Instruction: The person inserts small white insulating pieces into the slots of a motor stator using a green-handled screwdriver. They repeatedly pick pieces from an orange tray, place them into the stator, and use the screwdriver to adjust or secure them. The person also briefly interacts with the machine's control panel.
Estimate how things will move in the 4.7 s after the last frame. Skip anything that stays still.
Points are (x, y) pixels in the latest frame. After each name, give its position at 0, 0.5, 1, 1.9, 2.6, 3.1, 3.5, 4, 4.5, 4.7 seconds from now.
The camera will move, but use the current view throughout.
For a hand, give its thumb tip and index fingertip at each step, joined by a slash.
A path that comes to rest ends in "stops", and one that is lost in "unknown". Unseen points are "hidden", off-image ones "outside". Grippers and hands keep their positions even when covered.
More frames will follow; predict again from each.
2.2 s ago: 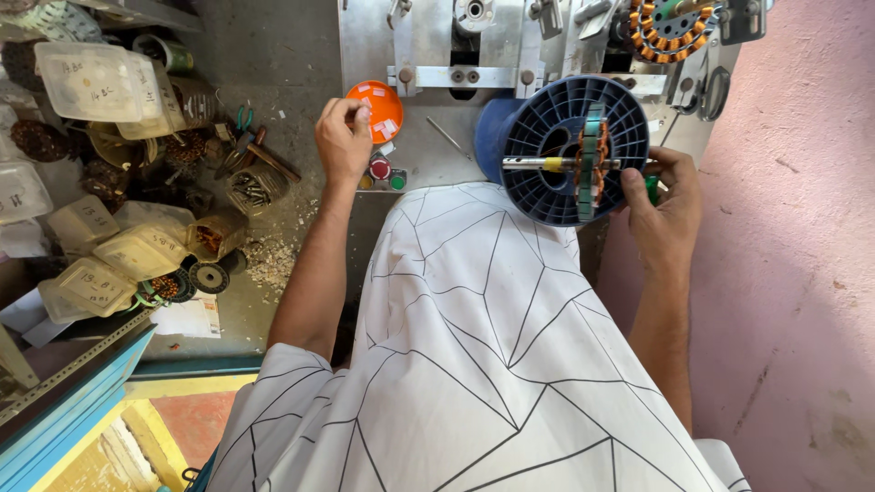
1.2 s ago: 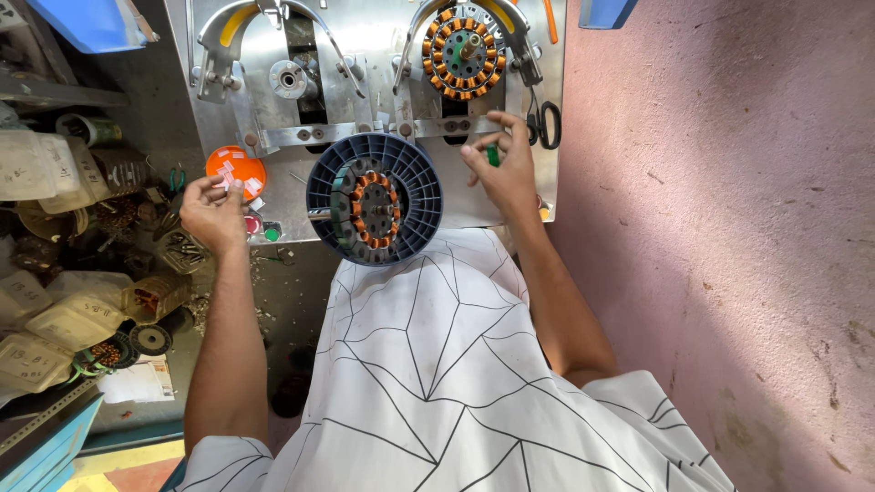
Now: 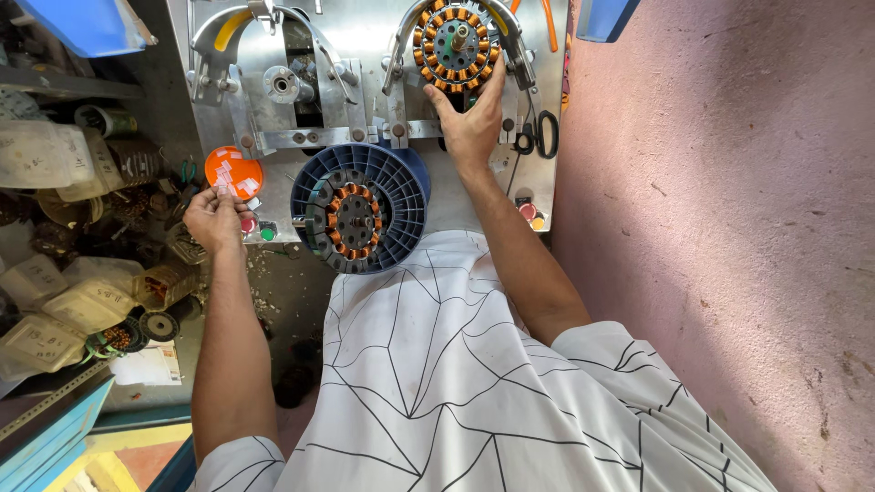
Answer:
green-handled screwdriver: hidden (483, 122) (485, 139) hidden (200, 214) (191, 184) (178, 241) (195, 335) (268, 312) (272, 304)
copper-wound stator with shaft: (347, 221) (347, 221) (347, 221) (347, 221) (347, 221) (347, 221) (347, 221) (347, 221) (330, 227) (337, 233)
small white insulating piece: (221, 193) (225, 185) (232, 182) (210, 176) (169, 225) (159, 211) (151, 231) (166, 317) (240, 267) (244, 265)
left hand: (224, 185)/(225, 187) (233, 183)/(235, 185) (242, 185)/(242, 183) (208, 172)/(213, 179) (165, 228)/(161, 229) (160, 213)/(158, 217) (155, 232)/(141, 222) (164, 315)/(144, 315) (212, 262)/(186, 228) (232, 265)/(219, 237)
right hand: (427, 89)/(500, 52) (451, 106)/(501, 65) (459, 127)/(498, 87) (398, 260)/(396, 240) (177, 217)/(180, 210) (171, 181)/(172, 177) (158, 235)/(151, 231) (188, 307)/(168, 311) (253, 275)/(245, 272) (257, 271)/(247, 268)

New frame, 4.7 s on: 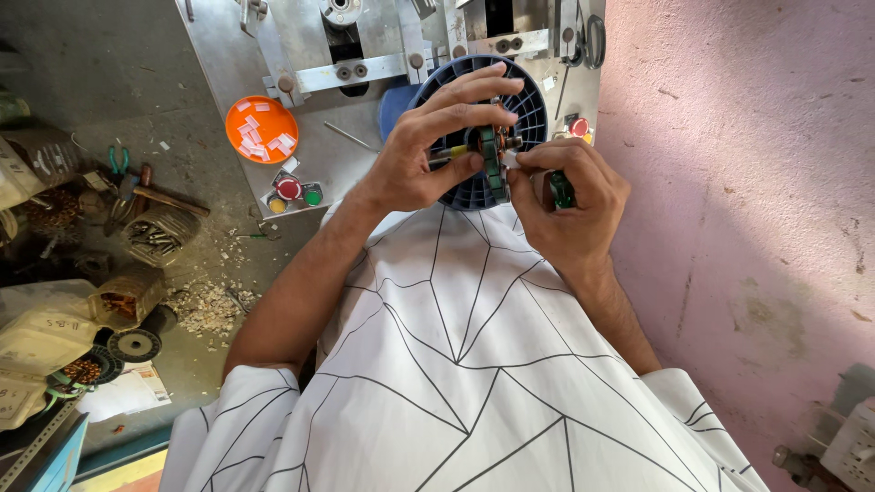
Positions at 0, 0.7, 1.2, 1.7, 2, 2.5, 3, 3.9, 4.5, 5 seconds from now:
green-handled screwdriver: (561, 189) (543, 186) (538, 176) (565, 131) (562, 124) (559, 130) (612, 165) (547, 205) (590, 143) (570, 112)
left hand: (490, 164)/(509, 123) (489, 161)/(502, 125) (490, 156)/(501, 126) (488, 168)/(505, 122) (489, 168)/(505, 117) (499, 169)/(504, 104) (511, 204)/(507, 92) (480, 176)/(497, 140) (485, 161)/(501, 131) (487, 162)/(501, 134)
right hand: (518, 165)/(528, 156) (512, 158)/(520, 153) (517, 160)/(515, 147) (515, 156)/(516, 137) (515, 151)/(522, 135) (527, 142)/(527, 125) (621, 154)/(665, 136) (518, 188)/(572, 224) (554, 140)/(630, 124) (537, 125)/(591, 81)

